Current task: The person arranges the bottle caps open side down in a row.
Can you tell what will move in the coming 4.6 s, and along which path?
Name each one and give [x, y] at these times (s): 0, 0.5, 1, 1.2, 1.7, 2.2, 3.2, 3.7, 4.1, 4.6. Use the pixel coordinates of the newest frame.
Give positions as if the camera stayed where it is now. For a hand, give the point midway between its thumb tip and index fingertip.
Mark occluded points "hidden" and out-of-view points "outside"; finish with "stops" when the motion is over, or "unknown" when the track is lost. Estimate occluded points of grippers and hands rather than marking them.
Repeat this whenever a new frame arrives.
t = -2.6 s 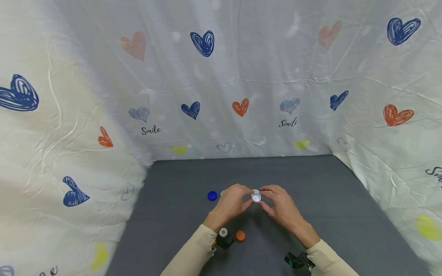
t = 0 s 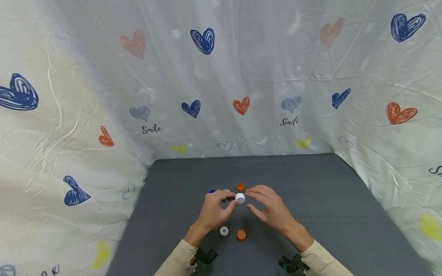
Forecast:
white bottle cap: [240, 198] [242, 204] [244, 203] [247, 205] [260, 215] [262, 229] [261, 236] stops
left hand: [237, 201] [239, 205] [242, 205] [245, 206] [257, 216] [259, 230] [255, 226] [231, 203] [216, 194] [208, 193]
right hand: [245, 202] [243, 206] [245, 205] [247, 207] [259, 217] [262, 230] [263, 229] [247, 207] [234, 196] [221, 193]

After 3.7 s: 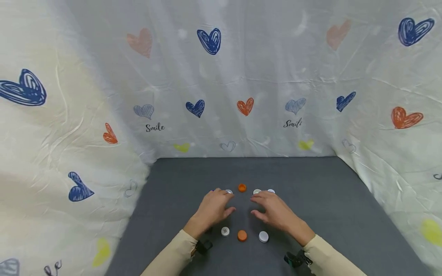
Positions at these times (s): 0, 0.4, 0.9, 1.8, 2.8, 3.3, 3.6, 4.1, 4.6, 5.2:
blue bottle cap: [215, 194] [215, 194] [215, 194] [214, 194] [218, 189] [222, 186] [227, 186] [233, 190] [237, 197] [238, 196]
left hand: [233, 204] [218, 194] [210, 193] [209, 195] [213, 190] [218, 187] [223, 187] [229, 192] [233, 197] [233, 197]
right hand: [249, 208] [236, 197] [223, 193] [217, 196] [219, 189] [223, 187] [228, 187] [234, 193] [238, 198] [238, 197]

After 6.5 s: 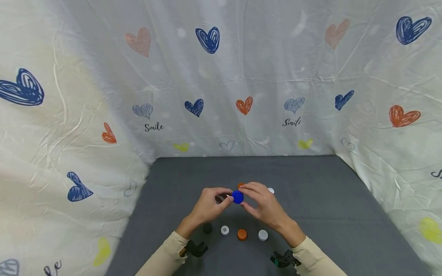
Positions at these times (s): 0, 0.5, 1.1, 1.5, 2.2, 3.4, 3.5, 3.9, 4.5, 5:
blue bottle cap: [238, 197] [237, 196] [221, 195] [210, 199] [203, 209] [204, 213] stops
left hand: [232, 197] [233, 198] [218, 197] [206, 201] [200, 210] [204, 196] [207, 194] [215, 190] [221, 195] [220, 197]
right hand: [239, 198] [238, 198] [222, 197] [210, 200] [204, 210] [218, 195] [221, 193] [228, 190] [230, 194] [230, 196]

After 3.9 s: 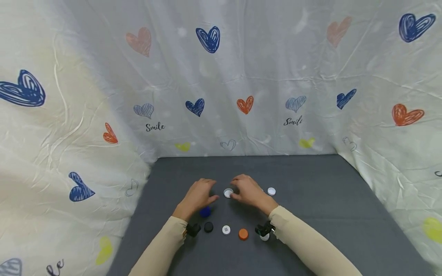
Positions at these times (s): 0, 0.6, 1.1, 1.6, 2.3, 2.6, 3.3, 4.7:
left hand: [216, 190] [222, 195] [222, 196] [223, 195] [226, 191] [227, 189] [228, 199] [227, 196]
right hand: [229, 190] [231, 194] [231, 195] [231, 195] [231, 191] [232, 189] [234, 197] [234, 198]

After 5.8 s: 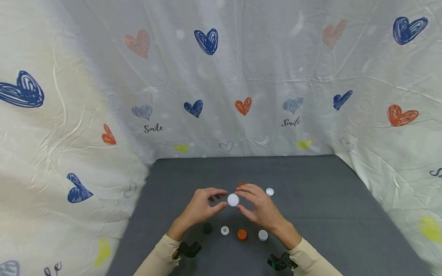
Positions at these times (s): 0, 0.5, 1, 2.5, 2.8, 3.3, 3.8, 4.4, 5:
wide white bottle cap: [233, 200] [229, 197] [223, 201] [219, 212] stops
left hand: [227, 200] [225, 198] [219, 203] [216, 205] [219, 194] [229, 184] [237, 184] [237, 189] [239, 189]
right hand: [234, 201] [230, 198] [223, 203] [222, 207] [229, 196] [241, 186] [244, 185] [243, 187] [243, 189]

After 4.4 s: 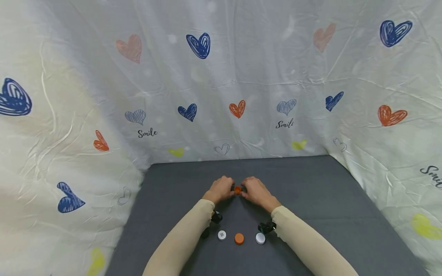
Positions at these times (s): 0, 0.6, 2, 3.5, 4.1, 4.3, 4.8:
orange bottle cap: [238, 190] [238, 190] [237, 187] [237, 203] stops
left hand: [233, 191] [235, 191] [235, 189] [231, 205] stops
right hand: [239, 189] [239, 191] [236, 189] [236, 205] stops

